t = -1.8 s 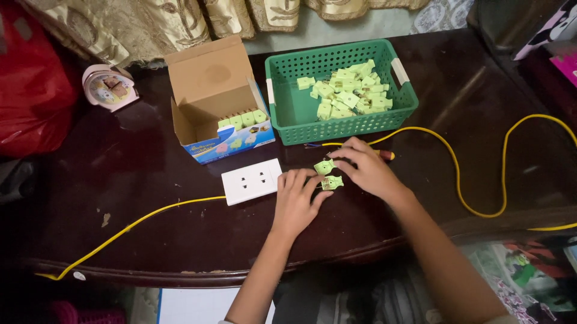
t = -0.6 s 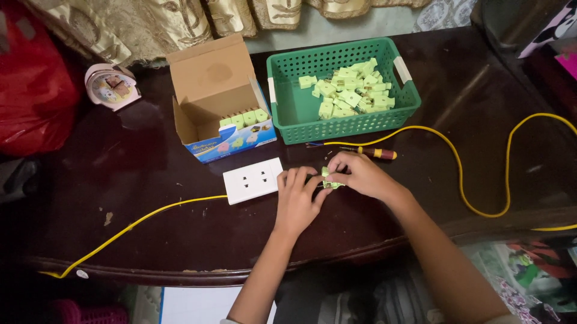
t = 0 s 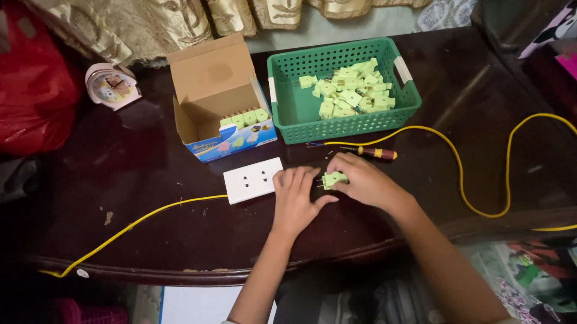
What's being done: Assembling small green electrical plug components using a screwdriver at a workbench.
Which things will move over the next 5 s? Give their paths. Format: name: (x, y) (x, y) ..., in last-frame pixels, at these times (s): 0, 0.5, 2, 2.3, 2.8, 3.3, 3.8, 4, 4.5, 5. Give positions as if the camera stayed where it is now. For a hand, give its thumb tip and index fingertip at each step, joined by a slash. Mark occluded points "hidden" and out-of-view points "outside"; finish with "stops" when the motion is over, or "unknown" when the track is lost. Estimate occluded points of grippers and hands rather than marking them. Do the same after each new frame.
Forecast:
green plug body with metal prongs: (333, 182) (332, 183) (339, 151) (334, 155) (334, 146) (324, 148) (318, 154) (314, 152) (318, 151) (322, 151)
green plug cover half: (334, 178) (334, 179) (339, 149) (335, 154) (335, 145) (324, 147) (318, 153) (314, 151) (318, 150) (322, 150)
left hand: (336, 200)/(319, 171) (335, 201)/(319, 170) (334, 151)/(331, 151) (334, 156)/(328, 149) (339, 161)/(334, 149) (327, 156)/(326, 153) (318, 153)/(318, 153) (314, 151)/(314, 152) (316, 150)/(318, 151) (317, 150)/(323, 153)
right hand: (334, 188)/(335, 177) (334, 188)/(333, 181) (344, 144)/(339, 142) (338, 147)/(334, 146) (340, 140)/(338, 142) (326, 154)/(327, 152) (343, 148)/(341, 144) (339, 149)/(337, 147) (332, 150)/(334, 151) (323, 149)/(325, 149)

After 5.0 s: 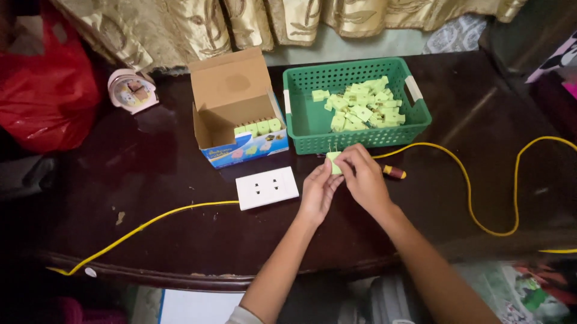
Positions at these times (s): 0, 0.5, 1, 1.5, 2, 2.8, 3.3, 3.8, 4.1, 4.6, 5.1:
red and yellow screwdriver: (390, 171) (390, 171) (371, 166) (356, 174) (353, 174) (355, 177) (357, 179) (359, 177) (359, 175) (355, 175) (350, 171)
right hand: (336, 160)/(338, 161) (335, 170)/(333, 169) (373, 173)/(372, 163) (354, 179)/(356, 169) (351, 177)/(351, 171) (350, 182)/(352, 170) (349, 178)/(352, 175) (354, 174)/(357, 174) (353, 173)/(356, 173) (348, 178)/(357, 169) (346, 174)/(350, 167)

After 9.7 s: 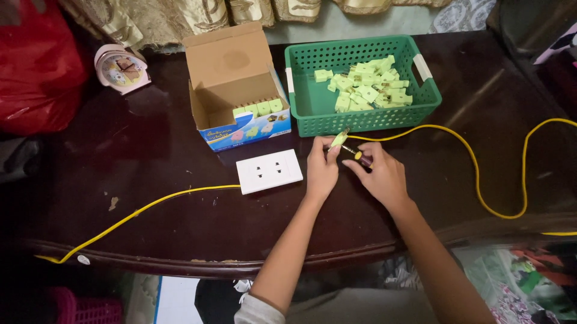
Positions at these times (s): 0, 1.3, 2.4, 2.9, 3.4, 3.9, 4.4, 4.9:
green plug body with metal prongs: (339, 140) (314, 134) hidden (228, 116) stops
green plug cover half: (340, 140) (315, 133) hidden hidden hidden hidden hidden hidden
red and yellow screwdriver: (361, 157) (360, 152) (364, 160) (364, 161) (363, 160) (363, 157) (373, 146) (380, 145)
green two-prong plug: hidden hidden hidden hidden hidden (338, 88) (354, 155) (349, 165)
left hand: (337, 144)/(335, 142) (315, 142)/(308, 124) (220, 109)/(220, 111) (323, 84)/(318, 84) (342, 104)/(333, 103) (343, 97)/(336, 89) (355, 166)/(353, 141) (351, 175)/(342, 158)
right hand: (347, 162)/(362, 148) (358, 152)/(362, 155) (355, 154)/(361, 157) (354, 155)/(360, 158) (354, 154)/(360, 158) (355, 152)/(360, 156) (368, 147)/(371, 134) (383, 141)/(394, 133)

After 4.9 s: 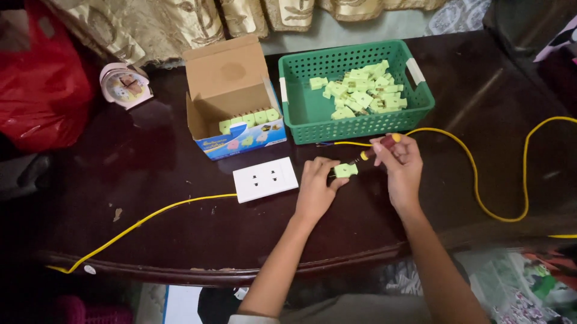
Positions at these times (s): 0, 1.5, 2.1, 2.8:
red and yellow screwdriver: (375, 149) (348, 150) (347, 152) (351, 150)
left hand: (348, 179)/(339, 163) (343, 177)/(336, 164) (341, 175)/(336, 163) (338, 173)/(335, 158)
right hand: (378, 145)/(388, 137) (354, 137)/(349, 133) (356, 129)/(355, 134) (352, 134)/(357, 137)

